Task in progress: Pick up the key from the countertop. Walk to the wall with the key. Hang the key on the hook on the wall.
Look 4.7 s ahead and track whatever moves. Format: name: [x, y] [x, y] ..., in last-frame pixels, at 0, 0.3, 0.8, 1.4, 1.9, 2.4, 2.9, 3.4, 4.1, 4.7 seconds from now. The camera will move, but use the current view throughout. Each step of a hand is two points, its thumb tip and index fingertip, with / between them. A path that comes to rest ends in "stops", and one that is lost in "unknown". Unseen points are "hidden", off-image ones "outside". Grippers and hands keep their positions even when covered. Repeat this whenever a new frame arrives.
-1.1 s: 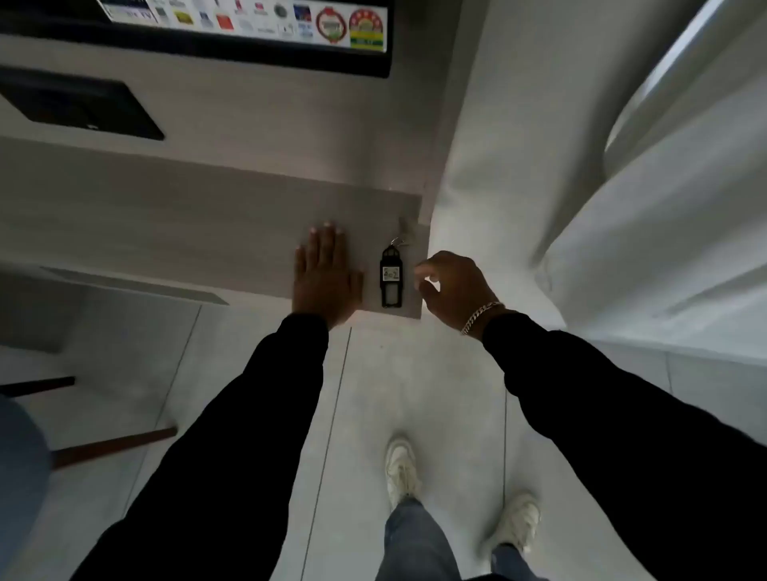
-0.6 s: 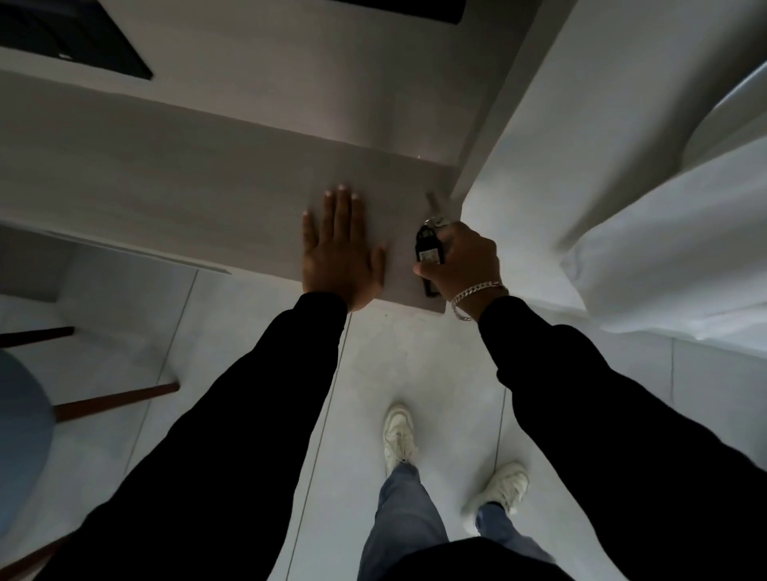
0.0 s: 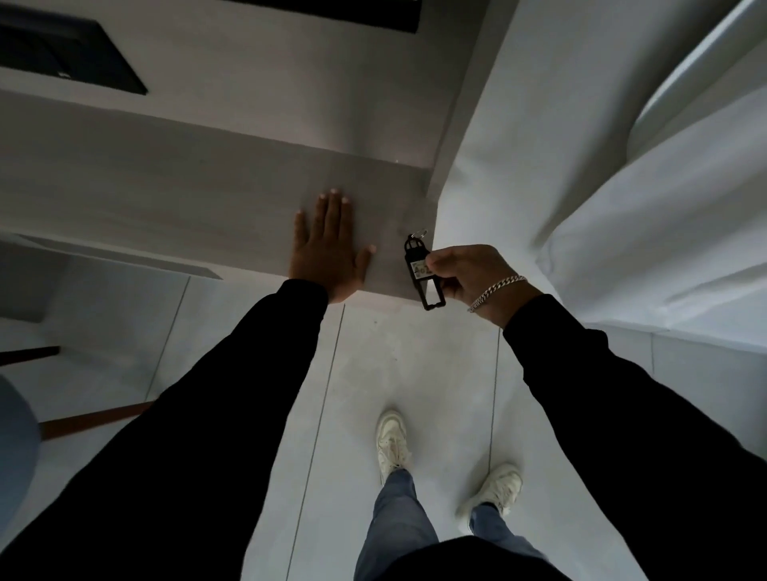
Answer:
key with black numbered tag: [421, 270] [487, 292] outside outside outside outside outside hidden hidden hidden
left hand: [367, 245]/[340, 201] [413, 257]/[390, 215] [751, 320]/[742, 239] outside outside outside outside unknown
right hand: [426, 268]/[427, 268] [493, 289]/[492, 287] outside outside outside outside outside unknown

